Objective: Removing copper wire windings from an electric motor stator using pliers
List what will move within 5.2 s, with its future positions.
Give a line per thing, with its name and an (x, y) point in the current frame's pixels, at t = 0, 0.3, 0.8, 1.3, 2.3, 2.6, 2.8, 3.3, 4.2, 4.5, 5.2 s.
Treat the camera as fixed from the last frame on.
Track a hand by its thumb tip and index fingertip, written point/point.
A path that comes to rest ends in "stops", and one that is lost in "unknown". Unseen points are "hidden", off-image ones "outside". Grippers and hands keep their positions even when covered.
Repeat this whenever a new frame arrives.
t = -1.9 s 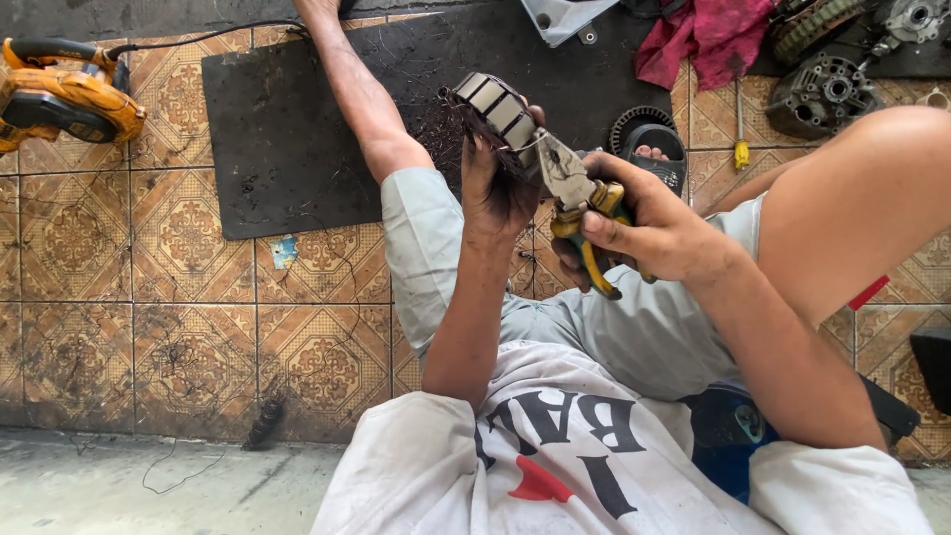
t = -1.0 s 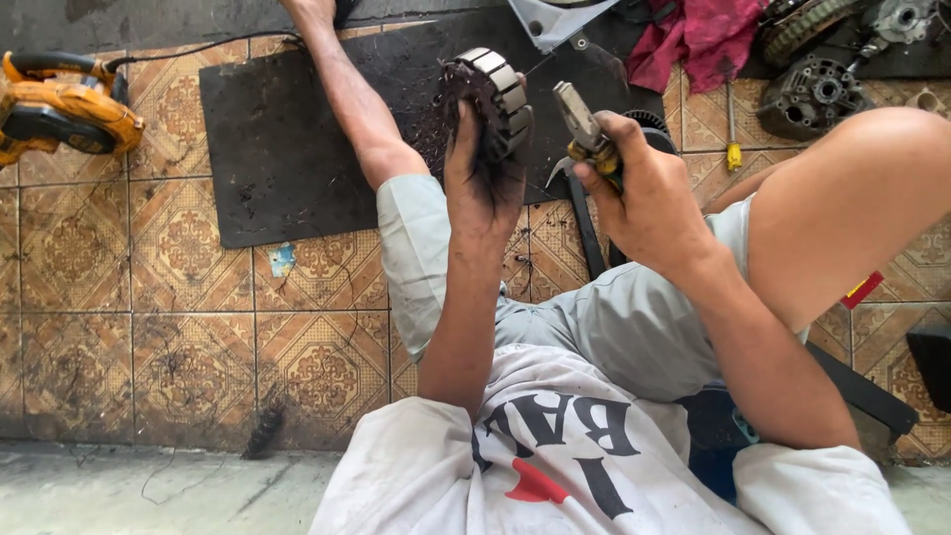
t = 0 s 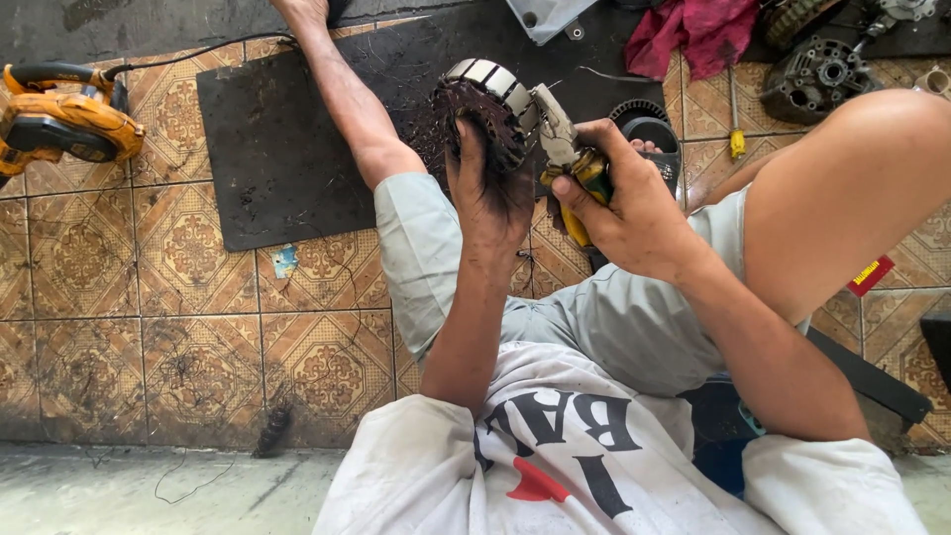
round motor stator with copper windings: (484, 111) (501, 142) (459, 95) (460, 104) (510, 135) (507, 137) (485, 130) (447, 152) (477, 178) (477, 178) (469, 190)
pliers with yellow and green handles: (572, 166) (612, 136) (618, 143) (595, 146) (584, 143) (579, 145) (590, 156) (562, 192) (571, 186) (571, 180) (565, 198)
left hand: (468, 128)/(475, 104) (486, 155)/(489, 132) (447, 100)/(460, 85) (452, 115)/(457, 98) (482, 141)/(511, 125) (479, 137)/(505, 132) (508, 105)/(453, 94) (481, 166)/(433, 137) (488, 187)/(482, 172) (488, 175)/(490, 174) (482, 195)/(474, 182)
right hand: (553, 185)/(561, 144) (589, 157)/(607, 110) (597, 171)/(611, 121) (571, 168)/(582, 119) (580, 164)/(580, 95) (563, 172)/(576, 108) (571, 170)/(590, 137) (567, 224)/(559, 175) (572, 213)/(564, 166) (576, 206)/(567, 159) (573, 226)/(559, 177)

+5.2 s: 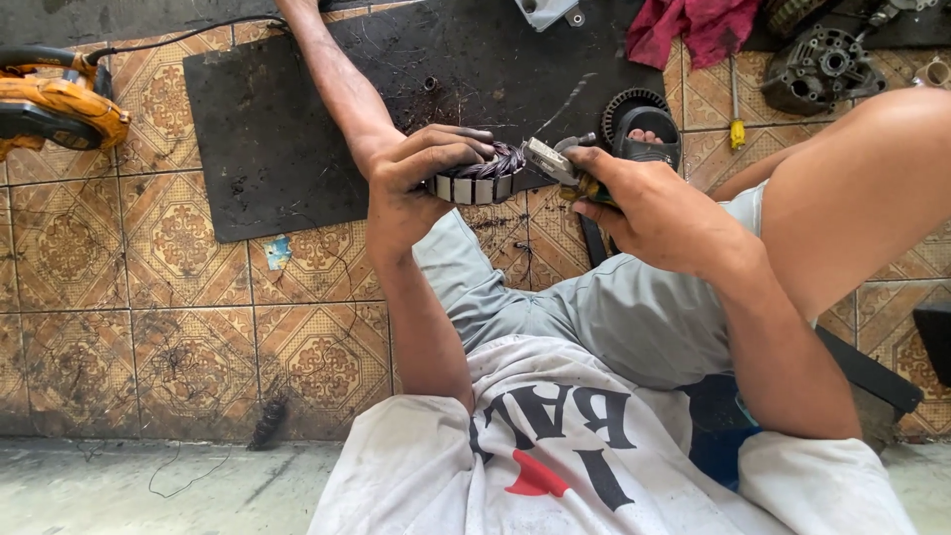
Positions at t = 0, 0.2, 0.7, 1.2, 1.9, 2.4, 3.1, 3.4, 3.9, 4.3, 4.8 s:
round motor stator with copper windings: (477, 172) (481, 174) (480, 187) (489, 158) (494, 151) (498, 129) (514, 130) (524, 122) (533, 158) (511, 172) (383, 109)
pliers with yellow and green handles: (576, 180) (577, 181) (578, 194) (588, 172) (591, 188) (585, 145) (581, 181) (582, 177) (731, 142) (606, 136) (588, 89)
left hand: (491, 178)/(482, 163) (494, 181)/(483, 166) (489, 200)/(481, 177) (514, 177)/(497, 143) (498, 166)/(492, 134) (528, 164)/(491, 107) (471, 124)/(520, 76) (549, 150)/(539, 70) (534, 248)/(559, 96) (524, 261)/(529, 113) (300, 129)/(368, 71)
right hand: (585, 210)/(570, 157) (584, 209)/(566, 157) (585, 225)/(561, 179) (584, 203)/(572, 149) (594, 210)/(574, 158) (587, 171)/(587, 116) (570, 204)/(565, 149) (574, 198)/(576, 140) (724, 184)/(726, 87) (605, 167)/(590, 115) (584, 114)/(562, 74)

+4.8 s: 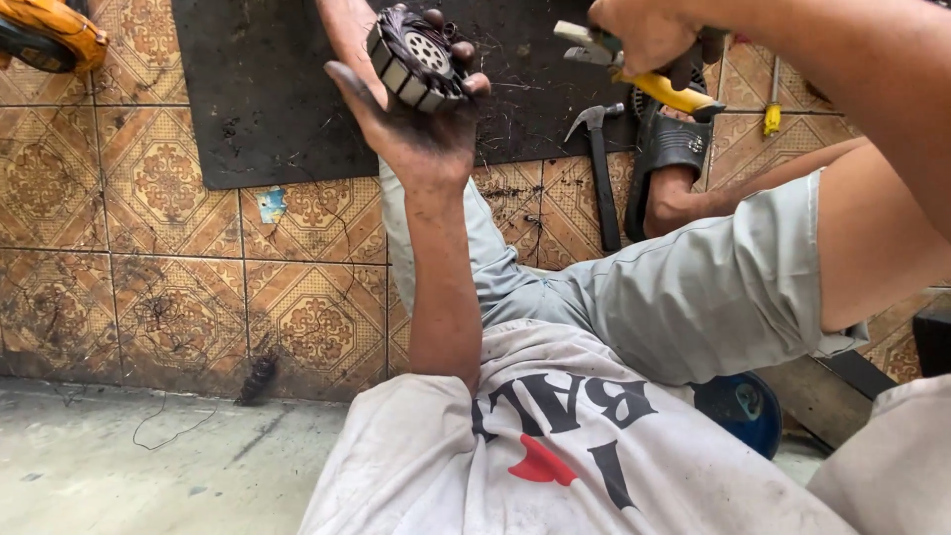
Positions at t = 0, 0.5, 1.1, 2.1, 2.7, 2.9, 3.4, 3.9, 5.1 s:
round motor stator with copper windings: (418, 59) (433, 72) (504, 60) (535, 71) (544, 78) (554, 73) (555, 72) (480, 55) (524, 62)
pliers with yellow and green handles: (632, 62) (712, 109) (688, 115) (630, 174) (639, 175) (654, 170) (665, 151) (627, 173) (624, 169)
left hand: (328, 73)/(406, 15) (439, 90)/(374, 47) (516, 88)/(440, 30) (556, 106)/(475, 61) (562, 111)/(485, 72) (574, 106)/(505, 59) (560, 98)/(509, 25) (474, 67)/(461, 33) (519, 80)/(491, 43)
right hand: (624, 89)/(605, 44) (729, 177)/(709, 56) (680, 143)/(672, 120) (636, 225)/(614, 157) (627, 219)/(613, 163) (638, 213)/(622, 163) (646, 193)/(644, 138) (610, 219)/(610, 186) (638, 196)/(614, 147)

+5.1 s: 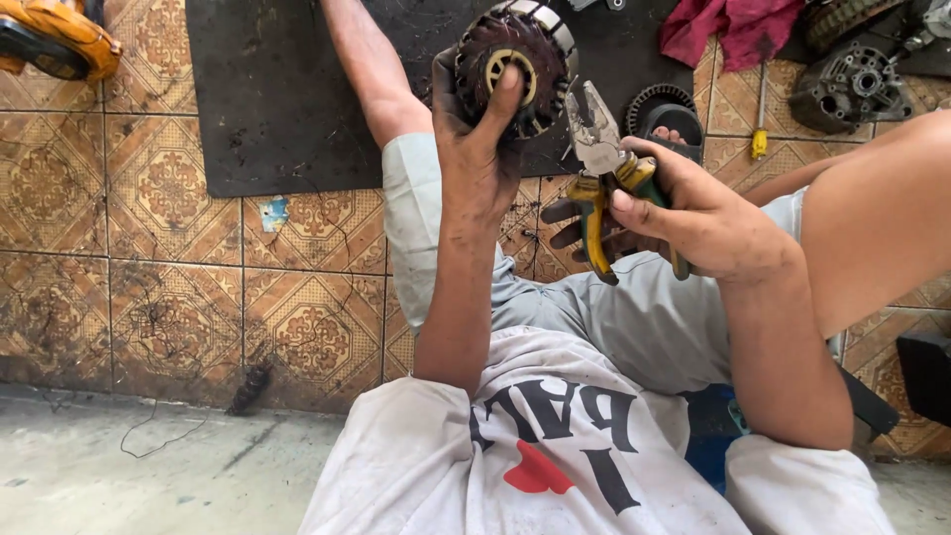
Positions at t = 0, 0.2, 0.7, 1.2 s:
round motor stator with copper windings: (514, 68) (526, 78) (553, 63) (565, 83)
pliers with yellow and green handles: (611, 178) (612, 182) (618, 159) (644, 169)
left hand: (509, 86)/(482, 48) (526, 100)/(486, 50) (570, 84)/(499, 54) (546, 87)/(546, 68)
right hand: (624, 205)/(601, 156) (627, 210)/(608, 160) (598, 186)/(620, 160) (662, 190)/(628, 169)

